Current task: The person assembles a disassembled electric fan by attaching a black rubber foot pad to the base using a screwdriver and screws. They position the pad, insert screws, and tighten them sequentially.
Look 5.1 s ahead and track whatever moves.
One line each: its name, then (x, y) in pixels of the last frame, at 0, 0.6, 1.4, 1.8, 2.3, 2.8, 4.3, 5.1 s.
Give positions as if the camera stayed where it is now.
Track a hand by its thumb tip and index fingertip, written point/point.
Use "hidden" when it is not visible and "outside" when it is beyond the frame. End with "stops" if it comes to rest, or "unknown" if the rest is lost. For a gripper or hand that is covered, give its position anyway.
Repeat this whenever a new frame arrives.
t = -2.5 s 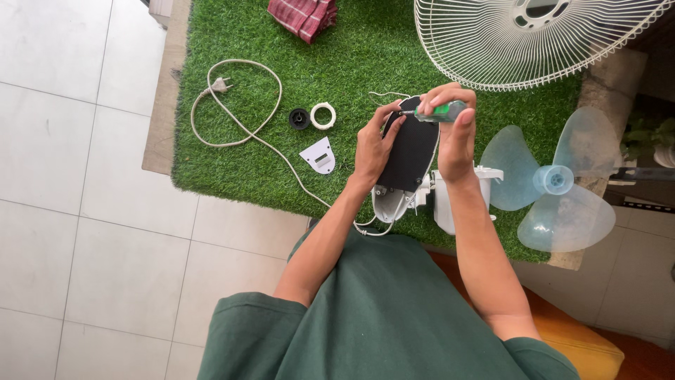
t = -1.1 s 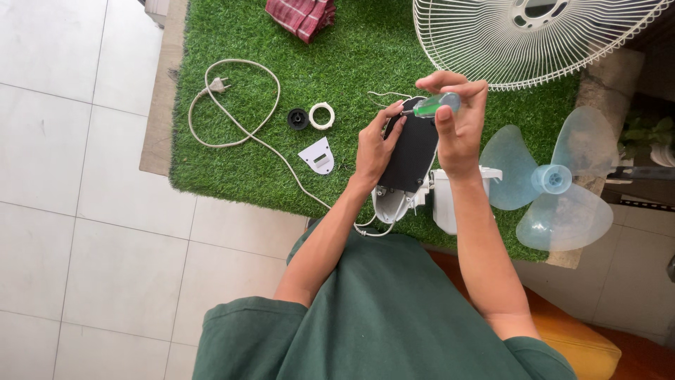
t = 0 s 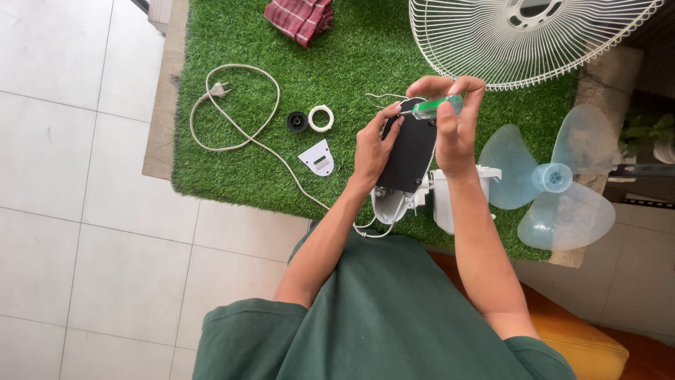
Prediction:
right hand: (441, 104)/(451, 90) (454, 114)/(441, 100) (467, 108)/(435, 104) (445, 115)/(447, 97) (466, 113)/(450, 88) (444, 115)/(450, 94) (458, 105)/(448, 90) (450, 101)/(462, 89)

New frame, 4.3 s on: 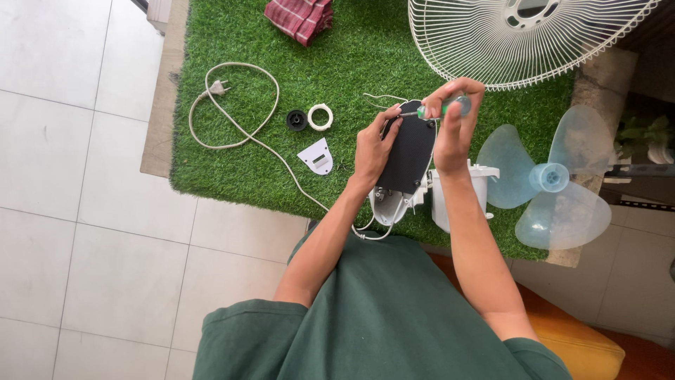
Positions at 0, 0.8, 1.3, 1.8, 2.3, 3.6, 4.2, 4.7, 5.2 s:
green-handled screwdriver: (435, 110) (432, 105) (431, 107) (427, 107) (434, 113) (433, 109) (437, 117) (436, 111) (419, 106)
right hand: (457, 106)/(448, 91) (450, 102)/(461, 91) (467, 107)/(439, 86) (439, 110)/(453, 94) (431, 105)/(466, 98) (439, 102)/(470, 94) (450, 114)/(452, 103) (479, 113)/(448, 99) (430, 113)/(426, 92)

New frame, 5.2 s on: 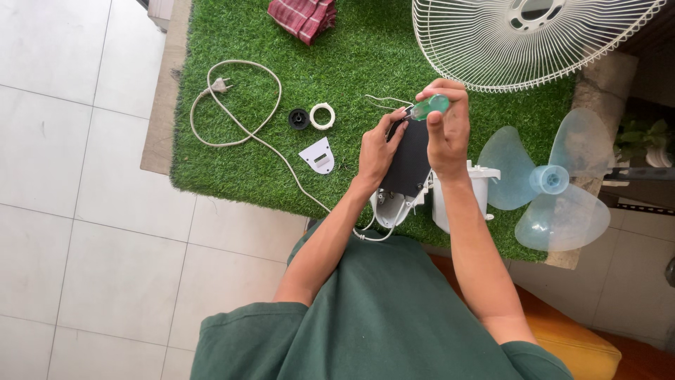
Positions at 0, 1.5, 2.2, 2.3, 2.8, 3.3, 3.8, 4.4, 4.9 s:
green-handled screwdriver: (424, 109) (429, 110) (438, 120) (442, 118) (526, 146) (459, 194) stops
white fan base with black pad: (406, 164) (404, 165) (403, 165) (403, 164) (401, 164) (405, 162) (404, 146) stops
left hand: (406, 125)/(403, 112) (401, 125)/(398, 114) (400, 126)/(398, 115) (399, 127)/(397, 114) (393, 125)/(391, 113) (388, 132)/(383, 116) (384, 156)/(379, 142) (368, 153)/(370, 147) (329, 169)/(307, 142)
right hand: (434, 115)/(430, 94) (433, 107)/(459, 101) (426, 107)/(450, 108) (437, 105)/(459, 106) (531, 112)/(534, 117) (418, 148)/(440, 119) (422, 158)/(433, 139) (423, 155)/(420, 150) (423, 157)/(419, 152)

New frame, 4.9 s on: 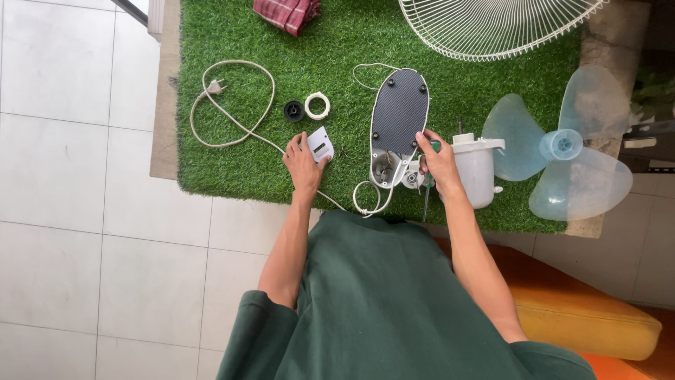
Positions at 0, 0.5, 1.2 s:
small white plastic cover plate: (320, 146) (321, 148) (335, 144)
left hand: (329, 159)/(303, 134) (329, 160)/(306, 140) (330, 140)/(331, 138)

